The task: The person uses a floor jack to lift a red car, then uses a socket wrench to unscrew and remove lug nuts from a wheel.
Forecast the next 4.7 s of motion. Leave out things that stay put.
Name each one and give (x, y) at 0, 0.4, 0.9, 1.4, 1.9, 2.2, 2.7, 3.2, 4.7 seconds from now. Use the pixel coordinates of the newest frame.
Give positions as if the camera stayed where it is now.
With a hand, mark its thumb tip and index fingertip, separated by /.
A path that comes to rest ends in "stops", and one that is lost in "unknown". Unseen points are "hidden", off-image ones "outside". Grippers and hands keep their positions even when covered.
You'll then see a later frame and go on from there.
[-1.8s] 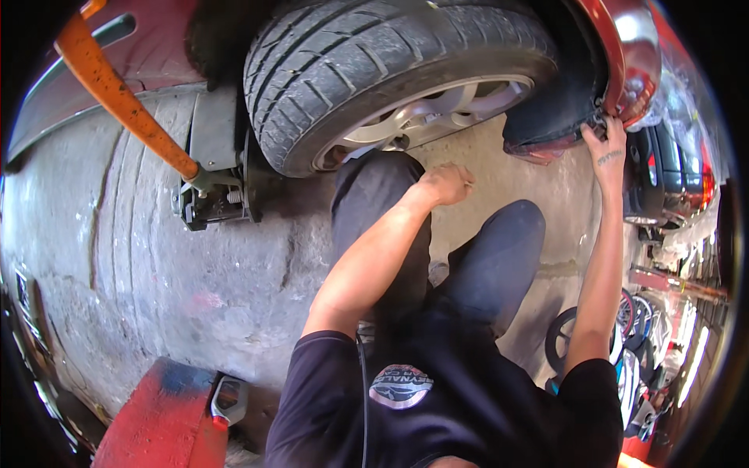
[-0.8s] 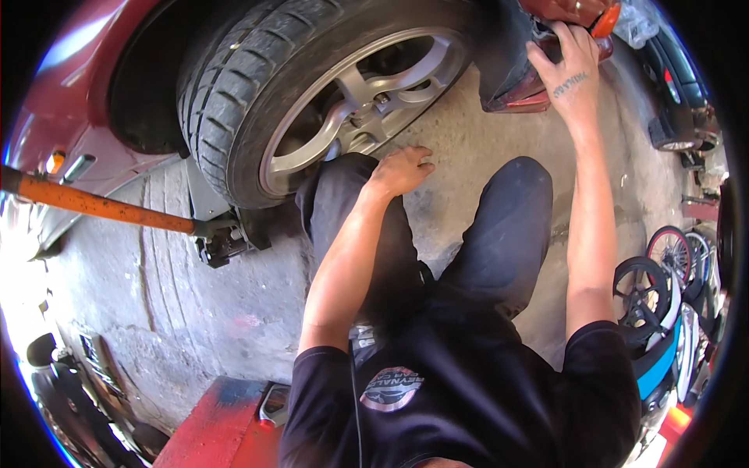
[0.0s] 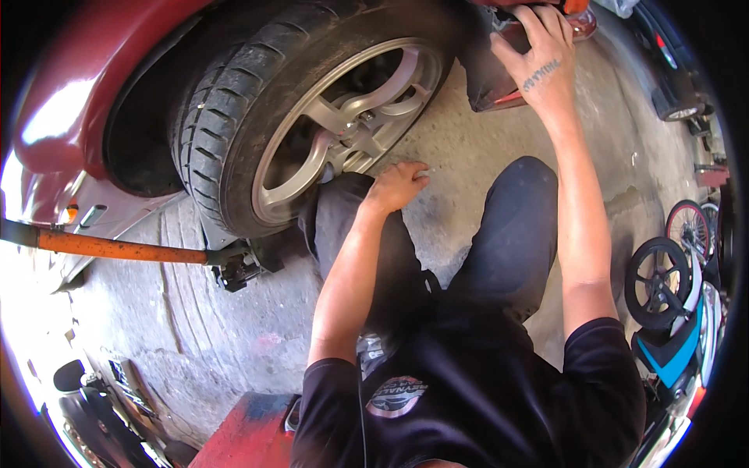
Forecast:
floor jack with orange handle: (170, 254) (170, 254) (170, 254) (170, 254) (170, 254) (170, 254) (168, 233) (151, 233) (157, 230)
left hand: (426, 179)/(423, 166) (429, 179)/(428, 166) (434, 234)/(435, 224) (458, 384)/(458, 359) outside (156, 426)/(162, 415) (63, 404)/(73, 389) unknown
right hand: (498, 37)/(514, 7) (501, 36)/(513, 11) (501, 47)/(517, 18) (558, 92)/(527, 23) outside/(122, 418) unknown

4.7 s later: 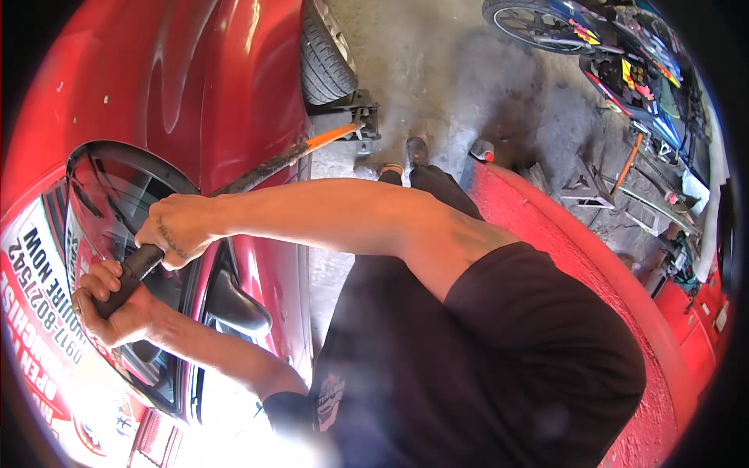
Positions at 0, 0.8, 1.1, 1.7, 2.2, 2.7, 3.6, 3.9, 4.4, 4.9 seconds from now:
floor jack with orange handle: (328, 137) (326, 139) (325, 140) (330, 140) (365, 139) (365, 140) (320, 167) (345, 211) (388, 260) (388, 260)
left hand: (80, 298)/(99, 307) (78, 294)/(92, 295) (75, 297)/(87, 296) (69, 351)/(60, 321) (494, 441)/outside (491, 467)/outside (68, 290)/(60, 283) (56, 235)/(61, 219) (285, 199)/(279, 191) (423, 266)/(429, 256)
right hand: (175, 263)/(163, 254) (170, 262)/(164, 247) (172, 264)/(161, 252) (177, 280)/(162, 268) (373, 268)/(366, 246) (344, 187)/(348, 175) (267, 203)/(268, 174) (397, 249)/(403, 238) (396, 294)/(396, 291) (408, 327)/(411, 320)

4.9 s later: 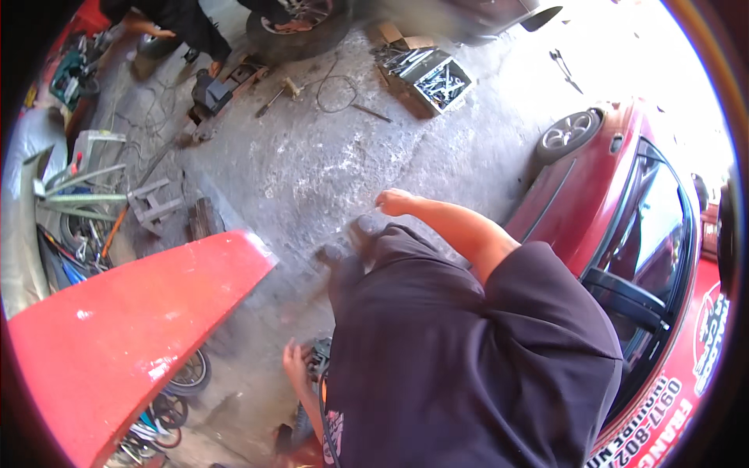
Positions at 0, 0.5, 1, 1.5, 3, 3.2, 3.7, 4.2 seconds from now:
left hand: (298, 347)/(293, 339) (276, 285)/(279, 277) (296, 261)/(301, 257) (343, 215)/(342, 210) (508, 114)/(506, 113) (510, 115)/(509, 115) (469, 118)/(472, 117) (450, 100)/(452, 99)
right hand: (383, 210)/(377, 207) (431, 262)/(431, 258) (438, 252)/(433, 246) (471, 200)/(466, 197) (517, 93)/(516, 99) (513, 99)/(513, 105) (471, 102)/(472, 105) (418, 67)/(421, 71)

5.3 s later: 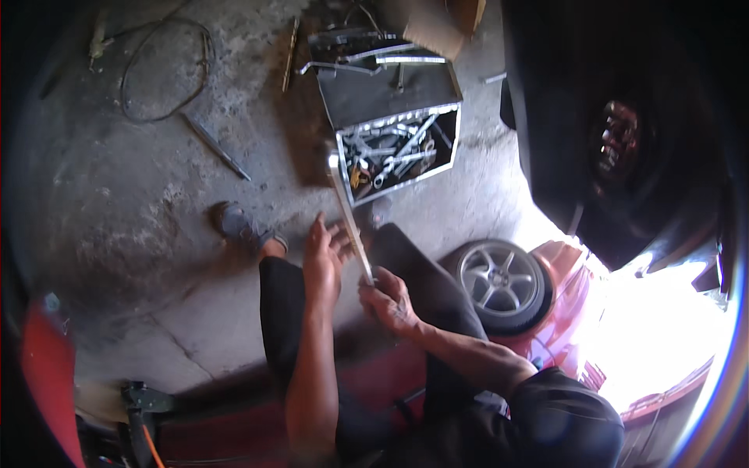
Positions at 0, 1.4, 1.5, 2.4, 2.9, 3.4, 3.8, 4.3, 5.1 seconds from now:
long chrome ratchet wrench: (352, 225) (297, 322) (299, 325) (329, 316) (319, 319) (310, 311) (310, 310) (307, 291) (318, 298)
left hand: (315, 224)/(322, 214) (231, 317)/(228, 272) (235, 321)/(230, 278) (281, 304)/(296, 274) (275, 312)/(275, 282) (266, 302)/(268, 272) (269, 298)/(271, 271) (275, 268)/(278, 244) (280, 284)/(281, 262)
right hand: (367, 286)/(362, 290) (382, 190)/(387, 180) (381, 189)/(386, 179) (388, 181)/(388, 172) (378, 189)/(384, 180) (399, 156)/(408, 148) (392, 133)/(417, 124) (375, 128)/(377, 126) (371, 129)/(372, 117)

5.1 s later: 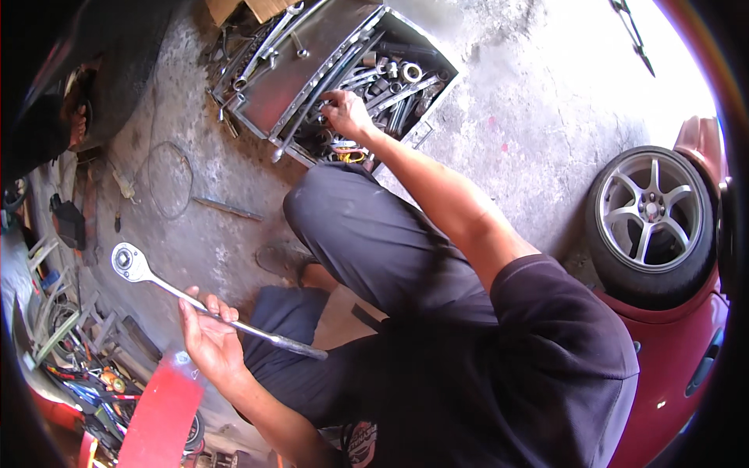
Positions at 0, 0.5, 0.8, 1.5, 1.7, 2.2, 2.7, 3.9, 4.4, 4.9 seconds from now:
long chrome ratchet wrench: (213, 315) (217, 321) (218, 323) (219, 322) (222, 323) (222, 302) (230, 289) (217, 290) (213, 274) (224, 280)
silver socket: hidden hidden hidden hidden hidden (399, 56) (284, 149) (176, 216) (156, 216) (146, 215)
left hand: (177, 303)/(192, 285) (180, 312)/(191, 294) (184, 312)/(196, 295) (186, 315)/(200, 297) (188, 314)/(202, 295) (194, 297)/(210, 280) (204, 277)/(227, 267) (208, 288)/(224, 273) (209, 277)/(224, 261) (208, 267)/(224, 246)
right hand: (330, 107)/(327, 96) (408, 104)/(395, 97) (413, 52)/(412, 46) (395, 56)/(397, 55) (393, 62)/(401, 52) (400, 67)/(394, 53) (302, 155)/(275, 124) (176, 226)/(156, 189) (147, 216)/(150, 195) (152, 230)/(135, 194)

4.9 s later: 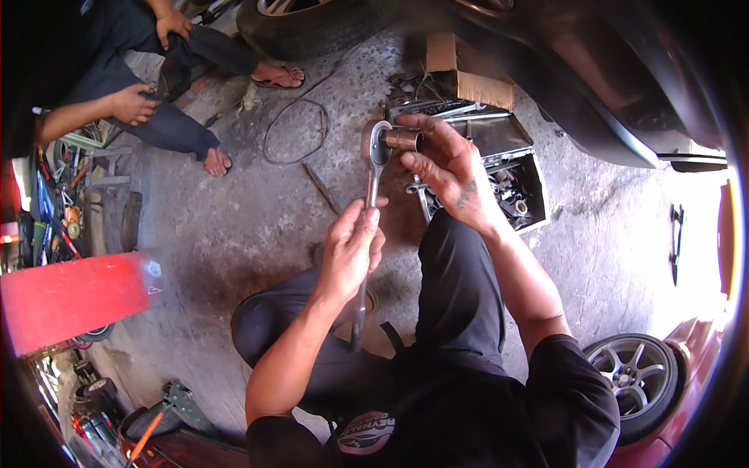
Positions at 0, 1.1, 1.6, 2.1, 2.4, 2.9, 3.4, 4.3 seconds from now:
long chrome ratchet wrench: (369, 228) (370, 254) (375, 236) (374, 241) (356, 239) (357, 246) (352, 251) (402, 242)
silver socket: (404, 140) (372, 187) (395, 195) (392, 204) (434, 176) (413, 181) (424, 192) hidden
dark grey socket: hidden hidden hidden hidden (423, 125) (423, 125) (412, 152) (431, 229)
left hand: (376, 209)/(386, 208) (333, 194)/(335, 177) (338, 200)/(356, 177) (339, 213)/(356, 188) (317, 213)/(335, 188) (317, 223)/(340, 199) (313, 218)/(339, 200) (396, 237)/(407, 220)
right hand: (405, 152)/(404, 124) (369, 205)/(372, 176) (389, 211)/(388, 185) (390, 220)/(383, 199) (430, 183)/(423, 166) (392, 160)/(395, 130) (407, 161)/(406, 154) (426, 254)/(419, 238)

